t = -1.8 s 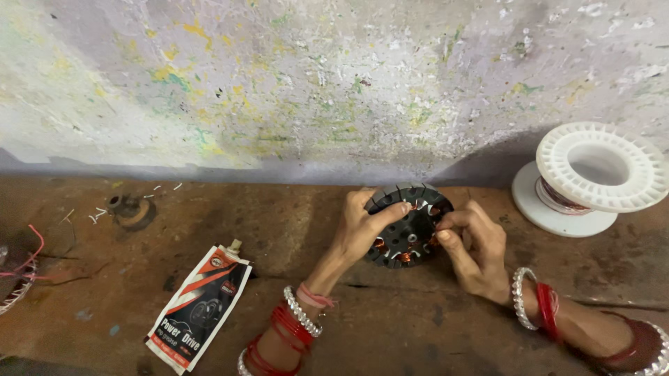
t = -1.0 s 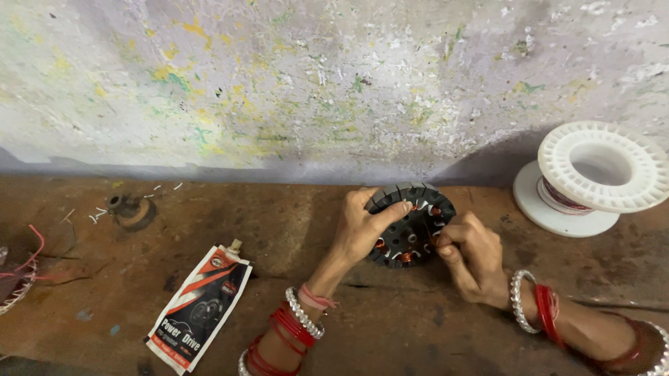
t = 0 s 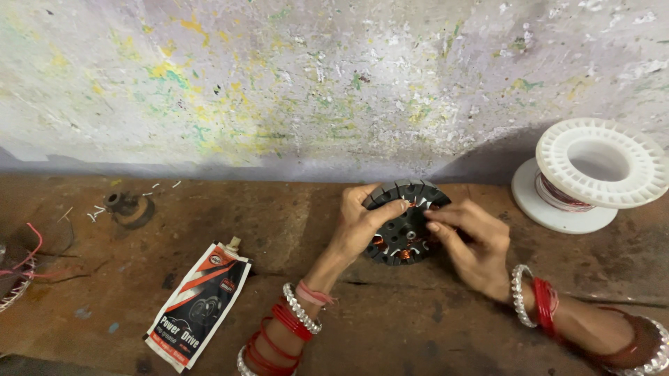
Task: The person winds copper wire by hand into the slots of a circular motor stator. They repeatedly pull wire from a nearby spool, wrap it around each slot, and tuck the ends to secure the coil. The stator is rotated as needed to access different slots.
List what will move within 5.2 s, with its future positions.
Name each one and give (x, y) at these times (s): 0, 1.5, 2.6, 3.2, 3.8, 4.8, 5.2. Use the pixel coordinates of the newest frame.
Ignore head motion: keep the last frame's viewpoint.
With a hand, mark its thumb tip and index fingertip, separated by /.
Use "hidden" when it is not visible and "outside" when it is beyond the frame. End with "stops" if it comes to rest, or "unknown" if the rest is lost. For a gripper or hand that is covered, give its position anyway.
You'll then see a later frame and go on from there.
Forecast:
left hand: (402, 205)/(406, 200) (390, 193)/(394, 189) (424, 230)/(419, 214) (412, 211)/(405, 204) (410, 170)/(407, 171) (391, 178)/(397, 182) (391, 182)/(396, 185)
right hand: (433, 223)/(430, 213) (424, 233)/(424, 228) (436, 229)/(454, 213) (426, 225)/(425, 204) (426, 224)/(418, 201) (435, 215)/(428, 200) (440, 177)/(436, 158)

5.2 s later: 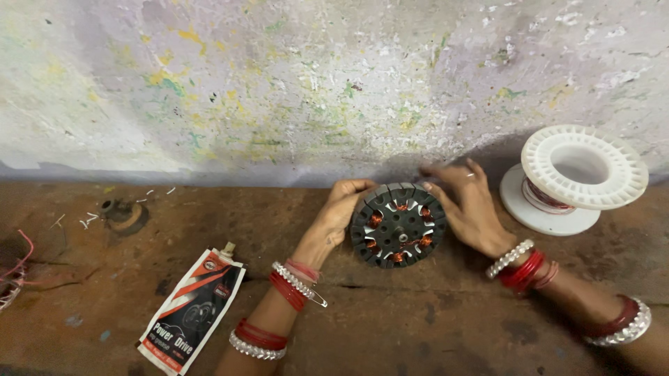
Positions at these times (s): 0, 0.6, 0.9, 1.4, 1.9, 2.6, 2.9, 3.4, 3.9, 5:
left hand: (380, 191)/(385, 194) (379, 188)/(385, 190) (381, 190)/(387, 191) (385, 193)/(390, 195) (385, 192)/(389, 193) (384, 193)/(389, 194) (384, 193)/(388, 192) (372, 176)/(385, 180) (400, 214)/(405, 199) (400, 208)/(397, 210)
right hand: (427, 186)/(423, 168) (432, 185)/(436, 181) (435, 190)/(444, 192) (435, 196)/(455, 203) (430, 203)/(439, 205) (410, 230)/(419, 215) (422, 211)/(429, 192) (420, 223)/(421, 218) (425, 232)/(428, 233) (416, 236)/(422, 238)

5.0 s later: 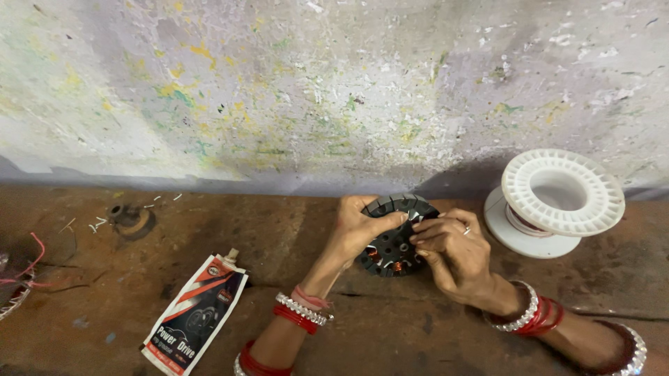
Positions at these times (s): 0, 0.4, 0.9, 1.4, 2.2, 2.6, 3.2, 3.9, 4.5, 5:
left hand: (401, 218)/(398, 220) (401, 220)/(402, 213) (401, 215)/(401, 206) (400, 218)/(392, 211) (404, 248)/(406, 222) (411, 237)/(403, 226) (409, 231)/(403, 225) (406, 225)/(401, 222) (403, 223)/(393, 225) (399, 222)/(375, 186)
right hand: (416, 246)/(422, 248) (415, 246)/(422, 250) (412, 248)/(419, 252) (413, 250)/(419, 253) (415, 251)/(420, 246) (435, 232)/(436, 225) (424, 189)/(429, 185) (394, 184)/(394, 179) (392, 195)/(390, 193) (393, 195)/(396, 198)

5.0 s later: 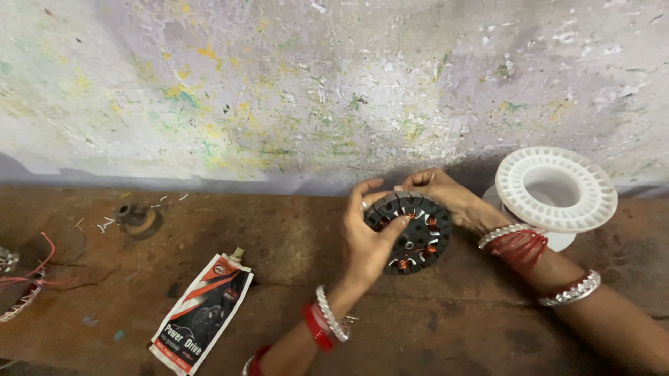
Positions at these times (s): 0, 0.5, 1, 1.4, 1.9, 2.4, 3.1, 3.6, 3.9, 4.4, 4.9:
left hand: (405, 220)/(381, 184) (406, 219)/(399, 201) (405, 211)/(404, 208) (404, 214)/(405, 208) (404, 216)/(405, 210) (393, 215)/(393, 194) (383, 203)/(392, 198) (376, 215)/(391, 201) (374, 218)/(391, 204) (383, 225)/(395, 198) (399, 215)/(404, 209)
right hand: (398, 193)/(401, 196) (404, 201)/(408, 204) (398, 204)/(406, 206) (398, 204)/(411, 206) stops

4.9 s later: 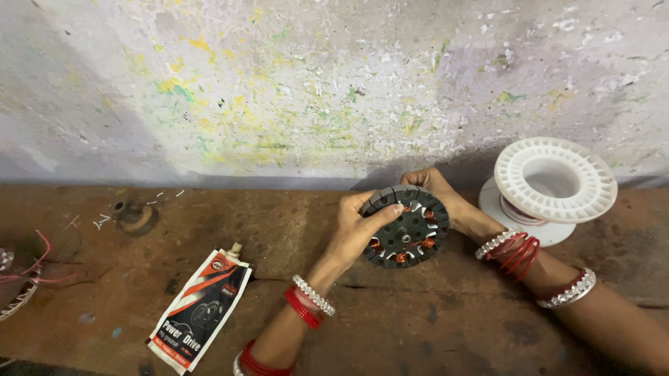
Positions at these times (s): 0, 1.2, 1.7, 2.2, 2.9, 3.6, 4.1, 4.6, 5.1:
left hand: (396, 210)/(401, 204) (400, 210)/(404, 199) (400, 209)/(402, 199) (402, 210)/(401, 199) (408, 206)/(408, 197) (404, 210)/(401, 191) stops
right hand: (397, 201)/(410, 201) (431, 182)/(427, 179) (424, 195)/(423, 185) (427, 204)/(428, 198) (435, 224)/(433, 212) (434, 233)/(436, 228) (437, 231)/(438, 228) (439, 234)/(441, 228) (434, 239)/(433, 234)

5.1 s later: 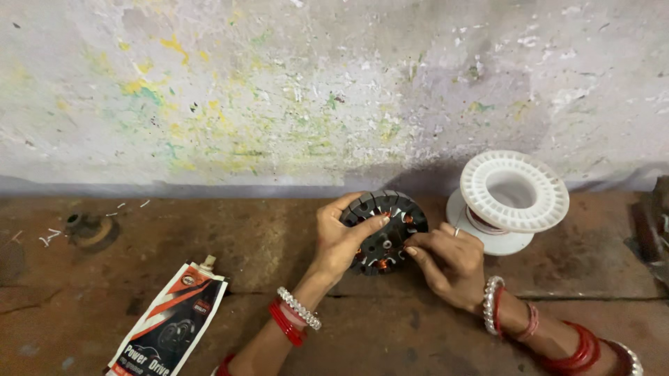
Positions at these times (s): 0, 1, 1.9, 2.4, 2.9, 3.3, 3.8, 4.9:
white plastic wire spool: (506, 203) (506, 203) (495, 204) (516, 198) (508, 187) (515, 193) (526, 194) (526, 194)
left hand: (385, 221)/(381, 202) (403, 251)/(405, 232) (403, 247)/(402, 236) (400, 238)/(395, 233) (399, 236)/(396, 230) (395, 232)/(394, 225) (385, 219)/(384, 213) (380, 222)/(370, 207)
right hand: (414, 248)/(413, 243) (411, 250)/(414, 241) (452, 179)/(488, 140) (489, 187)/(502, 135) (487, 202)/(496, 141) (482, 193)/(468, 162) (434, 219)/(431, 210) (384, 193)/(385, 191)

